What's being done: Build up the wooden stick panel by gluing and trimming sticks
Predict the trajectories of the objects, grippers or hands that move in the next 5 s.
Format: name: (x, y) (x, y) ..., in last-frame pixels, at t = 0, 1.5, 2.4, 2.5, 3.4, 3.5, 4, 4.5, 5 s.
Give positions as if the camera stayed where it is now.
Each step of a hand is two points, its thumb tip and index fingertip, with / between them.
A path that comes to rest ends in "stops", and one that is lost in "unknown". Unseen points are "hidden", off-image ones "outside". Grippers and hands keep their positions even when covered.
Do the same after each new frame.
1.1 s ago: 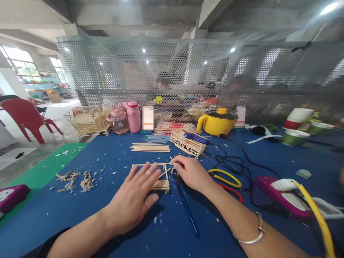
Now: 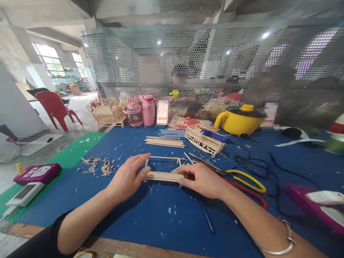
thin wooden stick: hidden (166, 141) (164, 169) (164, 170) (165, 173) (164, 173) (164, 172) stops
left hand: (149, 167)/(152, 156) (150, 140)/(150, 141) (144, 160)/(143, 160) (145, 161)/(144, 161) (149, 165)/(144, 162) (147, 165)/(144, 162) (142, 164)/(141, 156) (146, 179)/(143, 151) (146, 175)/(144, 150)
right hand: (178, 179)/(175, 179) (195, 151)/(190, 140) (186, 169)/(180, 169) (185, 170)/(180, 169) (186, 173)/(183, 177) stops

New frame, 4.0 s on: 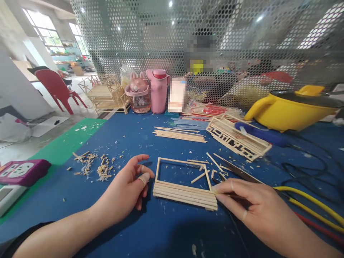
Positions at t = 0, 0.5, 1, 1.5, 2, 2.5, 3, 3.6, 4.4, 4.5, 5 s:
blue-handled cutting pliers: (232, 221) (232, 221) (232, 221) (232, 221) (232, 221) (232, 221) (239, 209) (278, 213) (244, 237) (245, 237) (238, 229)
thin wooden stick: (184, 187) (187, 188) (186, 189) (191, 191) (204, 188) (197, 209) (183, 194) (194, 195) (213, 209) (216, 210) (225, 236)
left hand: (151, 172)/(150, 157) (158, 198)/(153, 159) (159, 194)/(157, 160) (182, 206)/(187, 184) (211, 211)/(216, 190) (224, 208)/(222, 211) (201, 193)/(202, 207) (208, 195)/(201, 221) (225, 210)/(220, 238) (228, 214)/(221, 243) (236, 239)/outside
right hand: (216, 193)/(214, 199) (217, 195)/(215, 202) (217, 196)/(214, 201) (220, 196)/(216, 204) (229, 194)/(223, 199) (261, 220)/(261, 201) (242, 244)/(260, 202) (311, 257)/outside outside outside/(251, 239) outside/(231, 213)

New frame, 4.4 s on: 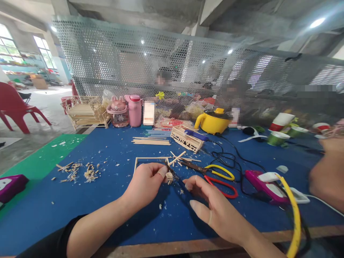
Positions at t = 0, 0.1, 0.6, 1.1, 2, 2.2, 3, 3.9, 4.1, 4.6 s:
blue-handled cutting pliers: (182, 184) (183, 185) (183, 186) (188, 188) (188, 167) (185, 161) (185, 157) stops
thin wooden stick: (163, 168) (164, 168) (166, 175) (169, 178) (151, 163) (151, 167) (152, 170) stops
left hand: (167, 166)/(167, 181) (168, 167)/(167, 183) (170, 174)/(168, 190) (174, 175)/(169, 191) (156, 167)/(169, 162) (159, 170)/(171, 160) (134, 158)/(133, 157) (141, 162)/(136, 164) (138, 162)/(137, 162) (136, 164)/(135, 161)
right hand: (191, 200)/(185, 190) (191, 202)/(181, 180) (183, 195)/(177, 176) (186, 193)/(175, 178) (186, 174)/(195, 159) (180, 165)/(181, 152) (167, 166)/(164, 169) (173, 166)/(166, 167) (170, 166)/(165, 169) (169, 167)/(165, 171)

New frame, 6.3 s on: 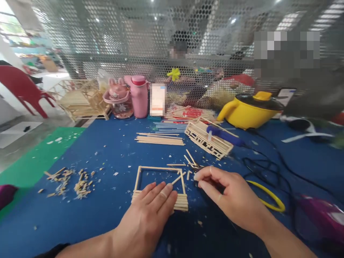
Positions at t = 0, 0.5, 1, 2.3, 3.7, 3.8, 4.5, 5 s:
left hand: (168, 209)/(179, 194) (174, 208)/(177, 187) (130, 195)/(135, 185) (173, 210)/(178, 190) (169, 207)/(178, 192) (170, 206)/(178, 192) (169, 204)/(176, 189) (162, 204)/(171, 181)
right hand: (199, 182)/(195, 185) (185, 199)/(177, 205) (184, 199)/(175, 199) (185, 198)/(179, 203) (235, 202)/(230, 195) (217, 209)/(207, 196) (213, 206)/(208, 195) (182, 203)/(170, 193)

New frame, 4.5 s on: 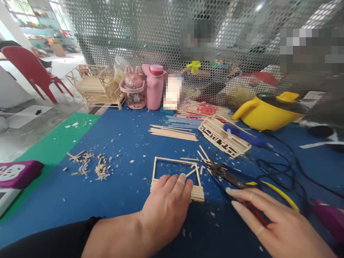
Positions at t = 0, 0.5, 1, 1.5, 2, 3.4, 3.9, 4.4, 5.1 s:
red and yellow handled scissors: (250, 189) (250, 189) (250, 189) (250, 189) (250, 189) (256, 195) (267, 217) outside (221, 238)
left hand: (185, 194)/(192, 182) (181, 194)/(192, 174) (153, 191)/(151, 175) (154, 192)/(151, 172) (179, 193)/(184, 178) (170, 194)/(187, 182) (172, 193)/(186, 181) stops
right hand: (232, 201)/(225, 190) (201, 195)/(187, 185) (198, 195)/(187, 182) (199, 194)/(187, 183) (201, 194)/(187, 184) (265, 208)/(255, 193) (284, 238)/(256, 198) (274, 253)/outside (213, 215)/(206, 232)

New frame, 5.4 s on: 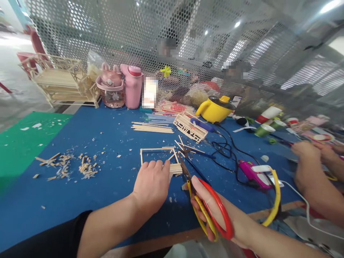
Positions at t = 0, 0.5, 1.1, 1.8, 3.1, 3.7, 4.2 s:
red and yellow handled scissors: (195, 190) (212, 187) (224, 175) (217, 178) (210, 180) (231, 178) (225, 173)
thin wooden stick: (173, 165) (172, 163) (188, 155) (190, 158) (187, 163) (175, 158) (135, 151)
left hand: (167, 171)/(169, 163) (174, 160)/(171, 168) (203, 149)/(202, 161) (202, 154)/(203, 167) (193, 163)/(198, 166) (177, 157)/(181, 158) (145, 150)/(142, 148)
right hand: (189, 177)/(186, 191) (207, 176)/(202, 193) (222, 176)/(197, 167) (208, 180)/(201, 165) (197, 182)/(202, 184) (223, 180)/(231, 184) (229, 177)/(238, 178)

